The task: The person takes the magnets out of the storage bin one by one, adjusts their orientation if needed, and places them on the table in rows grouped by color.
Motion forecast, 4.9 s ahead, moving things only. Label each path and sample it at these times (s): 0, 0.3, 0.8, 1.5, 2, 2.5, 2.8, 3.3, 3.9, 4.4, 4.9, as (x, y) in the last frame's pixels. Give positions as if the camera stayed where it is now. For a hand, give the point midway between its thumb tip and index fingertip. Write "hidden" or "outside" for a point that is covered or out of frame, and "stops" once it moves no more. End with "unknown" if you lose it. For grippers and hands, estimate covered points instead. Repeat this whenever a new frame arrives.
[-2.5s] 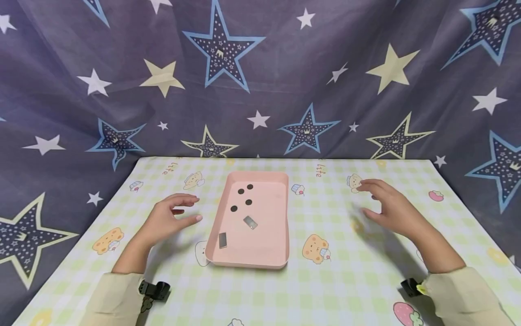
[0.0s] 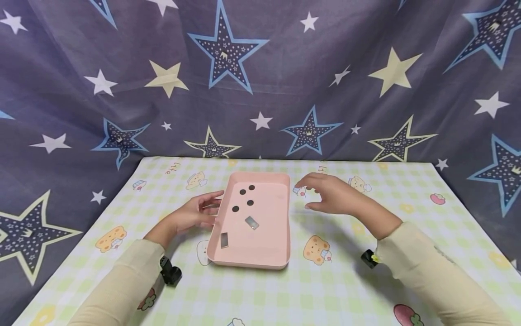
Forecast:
right hand: (294, 196) (288, 195) (279, 193) (267, 192) (258, 192) (247, 194) (241, 198) (242, 207) (246, 221) (248, 221) (248, 213)

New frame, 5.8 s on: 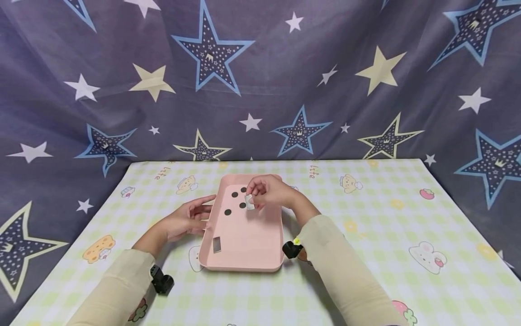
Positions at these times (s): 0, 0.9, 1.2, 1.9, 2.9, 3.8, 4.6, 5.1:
silver rectangular magnet: (250, 202) (259, 206) (266, 205) (281, 208) (302, 202) (309, 205) stops
right hand: (243, 198) (253, 201) (259, 201) (275, 203) (296, 198) (304, 202) stops

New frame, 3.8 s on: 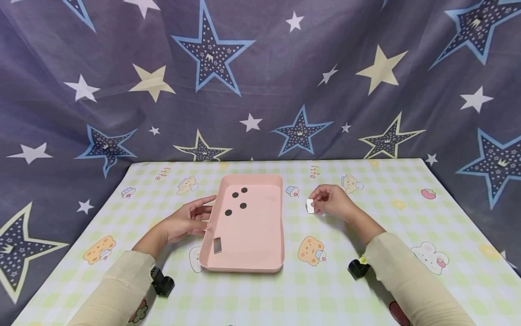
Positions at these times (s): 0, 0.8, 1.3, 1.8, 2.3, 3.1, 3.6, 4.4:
right hand: (305, 202) (303, 204) (303, 204) (304, 204) (306, 190) (294, 178) (280, 178) (255, 187)

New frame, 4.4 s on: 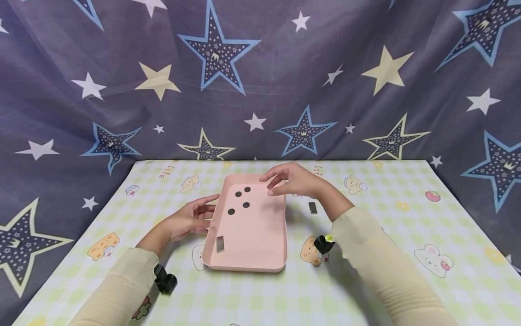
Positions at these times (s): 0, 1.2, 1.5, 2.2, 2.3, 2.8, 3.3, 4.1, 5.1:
silver rectangular magnet: (220, 244) (220, 244) (220, 244) (220, 244) (220, 244) (220, 246) (222, 245) (229, 240) (242, 230)
right hand: (259, 187) (230, 209) (226, 215) (217, 238) (217, 239) (221, 239) (221, 240) (228, 236) (238, 224)

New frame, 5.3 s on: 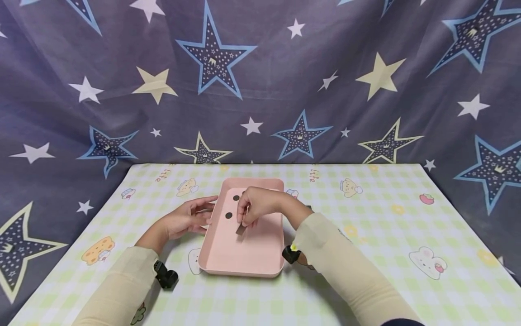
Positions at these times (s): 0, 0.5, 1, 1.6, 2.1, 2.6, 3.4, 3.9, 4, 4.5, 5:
silver rectangular magnet: (241, 229) (249, 224) (259, 223) (279, 216) (294, 215) (311, 215) (328, 215) (334, 214) (335, 214) (338, 211) (337, 209)
right hand: (237, 223) (246, 218) (255, 217) (271, 208) (286, 207) (302, 208) (320, 207) (325, 206) stops

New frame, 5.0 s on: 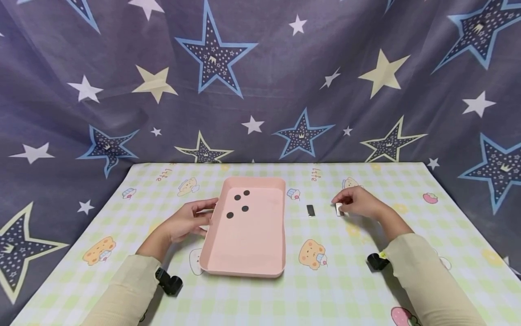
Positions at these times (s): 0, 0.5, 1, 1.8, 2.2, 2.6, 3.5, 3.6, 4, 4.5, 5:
right hand: (329, 206) (327, 208) (327, 209) (324, 204) (317, 201) (308, 198) (286, 192) (284, 192) (273, 191) (261, 190) (251, 191)

